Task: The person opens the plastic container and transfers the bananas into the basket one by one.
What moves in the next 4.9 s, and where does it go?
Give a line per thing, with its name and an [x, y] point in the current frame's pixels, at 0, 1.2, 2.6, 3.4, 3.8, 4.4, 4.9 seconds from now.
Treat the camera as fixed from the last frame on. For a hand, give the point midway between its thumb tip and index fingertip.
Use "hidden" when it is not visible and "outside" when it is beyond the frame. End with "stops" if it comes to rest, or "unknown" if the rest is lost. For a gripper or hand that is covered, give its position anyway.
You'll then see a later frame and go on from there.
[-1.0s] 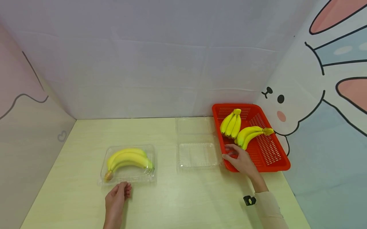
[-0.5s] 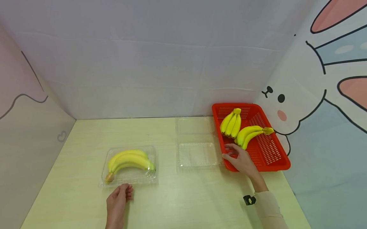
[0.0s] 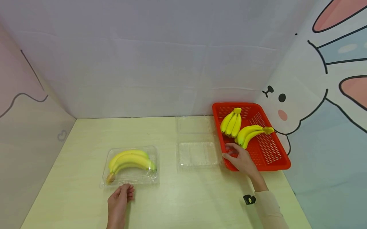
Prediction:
right hand: [223, 150] [223, 150] [224, 150] [220, 151] [215, 153] [204, 158] [195, 161]

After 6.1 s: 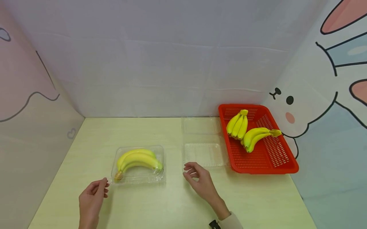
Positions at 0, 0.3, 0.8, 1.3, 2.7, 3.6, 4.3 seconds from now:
right hand: [183, 170] [178, 172] [172, 174] [167, 175] [162, 177] stops

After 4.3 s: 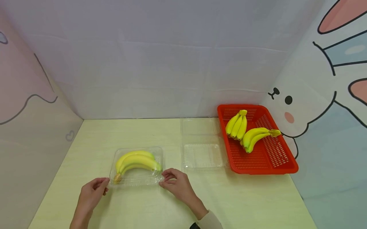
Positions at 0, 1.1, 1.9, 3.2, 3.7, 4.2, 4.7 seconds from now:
left hand: [107, 179] [106, 169] [105, 162] [113, 157] stops
right hand: [159, 180] [159, 179] [160, 175] [158, 166] [159, 160] [159, 150] [159, 142]

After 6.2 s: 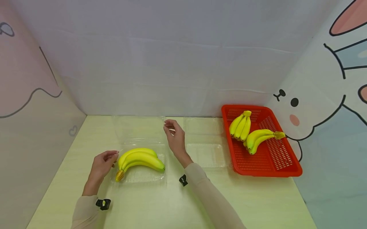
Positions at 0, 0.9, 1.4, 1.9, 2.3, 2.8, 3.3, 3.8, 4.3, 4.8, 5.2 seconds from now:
right hand: [163, 125] [164, 126] [165, 127] [165, 131] [165, 133] [165, 134] [162, 134] [153, 136] [144, 142] [135, 149] [130, 155]

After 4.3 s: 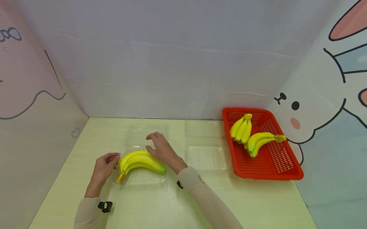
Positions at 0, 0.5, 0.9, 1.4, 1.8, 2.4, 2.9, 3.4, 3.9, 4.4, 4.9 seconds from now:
right hand: [145, 143] [136, 150] [131, 157] [125, 166] [122, 171] [119, 177] [116, 177] [115, 177] [115, 175] [115, 171] [116, 168]

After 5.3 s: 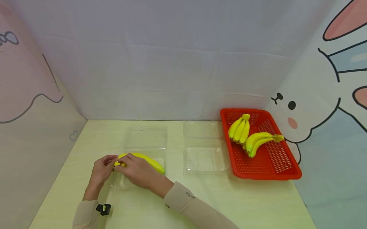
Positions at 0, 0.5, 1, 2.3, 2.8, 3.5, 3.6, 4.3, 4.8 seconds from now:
bunch of yellow bananas: [139, 162] [136, 161] [133, 162] [147, 157] [152, 155] [161, 148] [163, 148] [175, 145] [185, 142]
right hand: [117, 169] [123, 167] [128, 166] [154, 156] [163, 155] [177, 149] [179, 149] [195, 147] [208, 145]

